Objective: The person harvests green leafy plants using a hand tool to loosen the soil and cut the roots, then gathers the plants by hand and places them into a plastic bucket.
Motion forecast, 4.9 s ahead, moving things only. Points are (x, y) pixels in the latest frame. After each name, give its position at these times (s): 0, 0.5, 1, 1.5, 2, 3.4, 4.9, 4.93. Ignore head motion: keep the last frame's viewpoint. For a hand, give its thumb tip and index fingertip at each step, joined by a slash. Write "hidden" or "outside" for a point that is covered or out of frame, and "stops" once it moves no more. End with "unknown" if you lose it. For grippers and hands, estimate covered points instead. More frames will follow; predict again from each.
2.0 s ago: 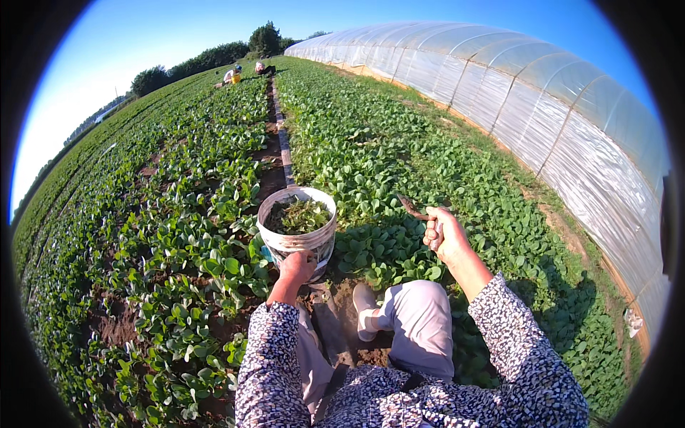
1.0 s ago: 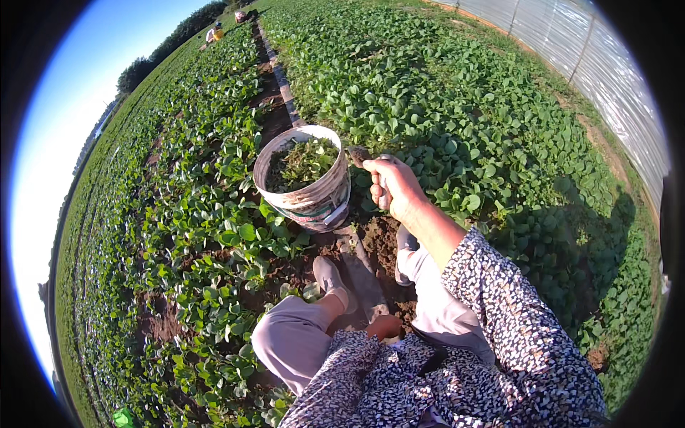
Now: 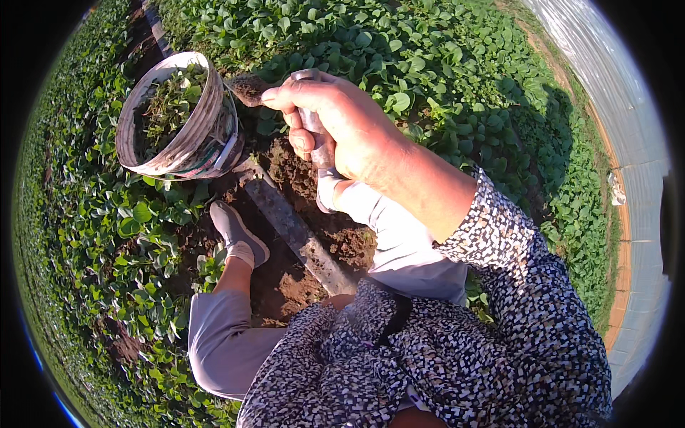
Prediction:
white plastic bucket: (180, 120) (180, 120) (180, 120) (180, 120) (183, 134) (167, 69) (137, 64) (137, 64)
small metal hand trowel: (268, 94) (329, 48) outside (256, 19) hidden (235, 32) (293, 168) (293, 167)
left hand: (221, 205)/(228, 204) (232, 217)/(238, 217) (280, 223)/(284, 228) (274, 153)/(284, 152) (122, 157)/(102, 166) (130, 90)/(141, 96) (280, 183)/(263, 169) (279, 182)/(262, 165)
right hand: (273, 97)/(296, 113) (345, 22)/(352, 37) outside (257, 33)/(271, 29) (250, 117)/(251, 114) (236, 43)/(247, 46) (298, 186)/(311, 186) (298, 187)/(310, 187)

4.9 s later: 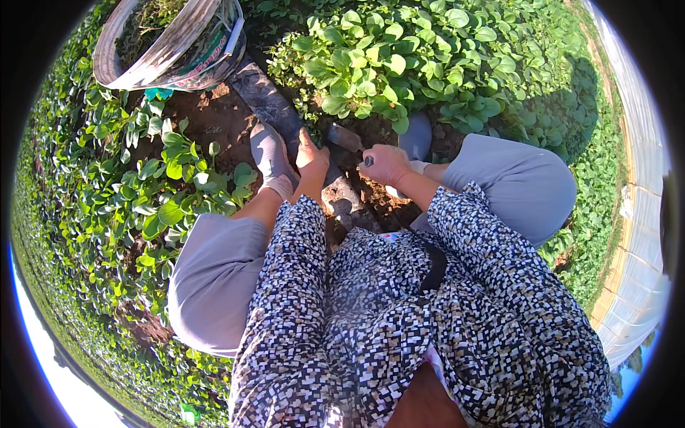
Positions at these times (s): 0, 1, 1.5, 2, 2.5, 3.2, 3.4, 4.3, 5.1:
small metal hand trowel: (354, 146) (349, 155) (339, 160) (333, 132) (326, 99) (360, 140) (350, 133) (384, 137) (375, 144)
left hand: (326, 149)/(304, 130) (307, 146)/(303, 134) (313, 144)/(309, 142) (256, 24)/(262, 19) (255, 66)/(254, 67) (320, 126)/(317, 109) (316, 126)/(312, 113) (344, 120)/(338, 100) (341, 124)/(334, 117)
right hand: (362, 166)/(369, 165) (362, 171)/(363, 168) (346, 176)/(348, 173) (326, 131)/(325, 129) (326, 125)/(330, 126) (373, 159)/(383, 162) (362, 159)/(371, 161) (394, 158)/(401, 161) (380, 163)/(390, 168)

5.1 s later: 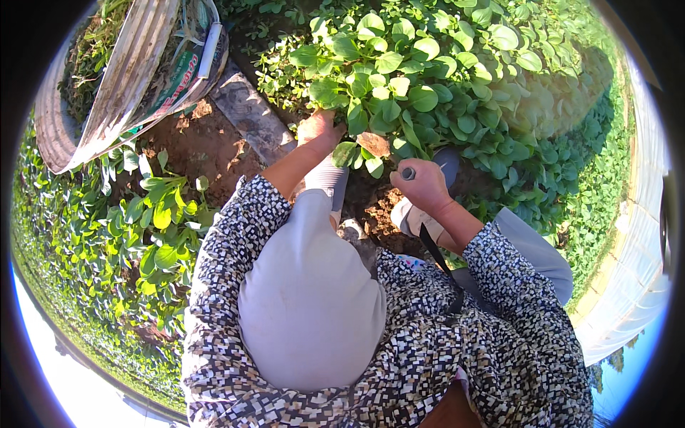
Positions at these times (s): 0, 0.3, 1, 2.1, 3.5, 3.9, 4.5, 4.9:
small metal hand trowel: (387, 155) (384, 153) (386, 123) (362, 126) (343, 127) (333, 135) (352, 128) (344, 131)
bunch of small green plants: hidden hidden (301, 98) (294, 79) (301, 124) (287, 125) (279, 101) (283, 101)
left hand: (346, 126)/(337, 117) (330, 123)/(327, 117) (314, 105)/(300, 100) (331, 88)/(321, 79) (307, 140)/(297, 129) (299, 132)/(297, 131) (297, 112)/(286, 104) (298, 115)/(291, 109)
right hand: (393, 176)/(403, 180) (392, 172)/(400, 176) (398, 154)/(409, 160) (374, 154)/(380, 153) (369, 149)/(372, 146) (353, 150)/(358, 149) (376, 150)/(381, 152) (360, 156)/(366, 155)

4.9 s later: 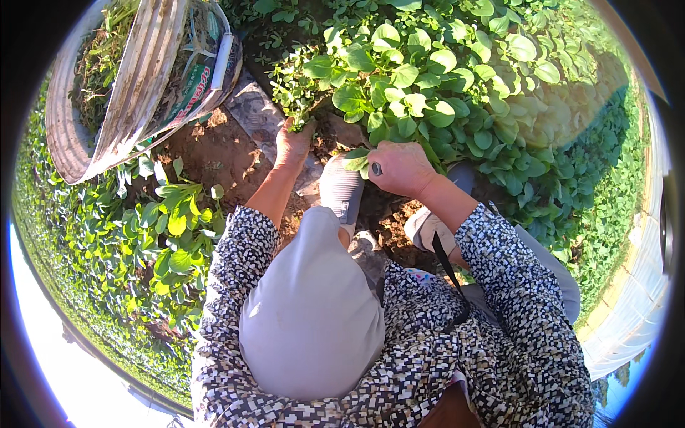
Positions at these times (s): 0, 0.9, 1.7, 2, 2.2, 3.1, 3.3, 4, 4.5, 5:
small metal hand trowel: (358, 143) (338, 135) (356, 123) (342, 129) (343, 123) (381, 116) (390, 121) (370, 130) (373, 130) (379, 119)
bunch of small green plants: (296, 110) (293, 87) (301, 71) (296, 71) (297, 75) (290, 82) (309, 79) (310, 72) (316, 68) (283, 86)
left hand: (312, 124)/(305, 118) (309, 102)/(303, 99) (328, 85)/(310, 72) (317, 87)/(307, 77) (312, 84)/(304, 79) (311, 91)/(311, 86) (340, 95)/(332, 83) (337, 93)/(334, 79) (343, 80)/(339, 73) (300, 90)/(298, 85)
right hand: (374, 169)/(380, 167) (342, 143)/(347, 143) (349, 127)/(362, 132) (335, 134)/(348, 139) (337, 128)/(345, 132) (391, 144)/(406, 149) (397, 150)/(414, 154) (368, 142)/(384, 149) (374, 145)/(389, 149) (386, 149)/(403, 154)

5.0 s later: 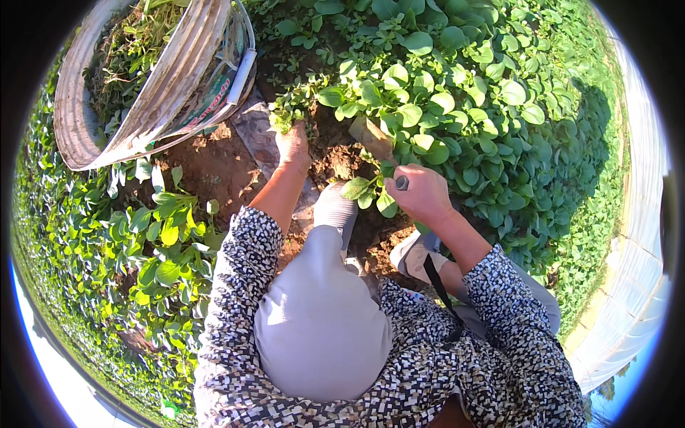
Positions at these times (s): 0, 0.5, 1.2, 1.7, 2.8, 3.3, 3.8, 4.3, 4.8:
small metal hand trowel: (382, 152) (381, 126) (364, 139) (363, 133) (346, 126) (359, 123) (364, 129) (361, 129) (350, 135)
bunch of small green plants: (290, 109) (292, 98) (329, 76) (326, 80) (307, 80) (305, 77) (280, 73) (311, 82) (304, 87)
left hand: (306, 115)/(304, 110) (315, 106)/(307, 97) (334, 98)/(323, 75) (339, 95)/(324, 87) (309, 99)/(295, 88) (309, 91)/(299, 68) (299, 79)/(289, 70) (308, 98)/(301, 83) (304, 106)/(291, 92)
right hand: (386, 181)/(401, 186) (393, 156)/(402, 159) (366, 167)/(378, 170) (362, 158)/(370, 160) (350, 140)/(353, 138) (361, 151)/(372, 153) (362, 152)/(376, 157) (366, 158)/(378, 164) (356, 166)/(361, 165)

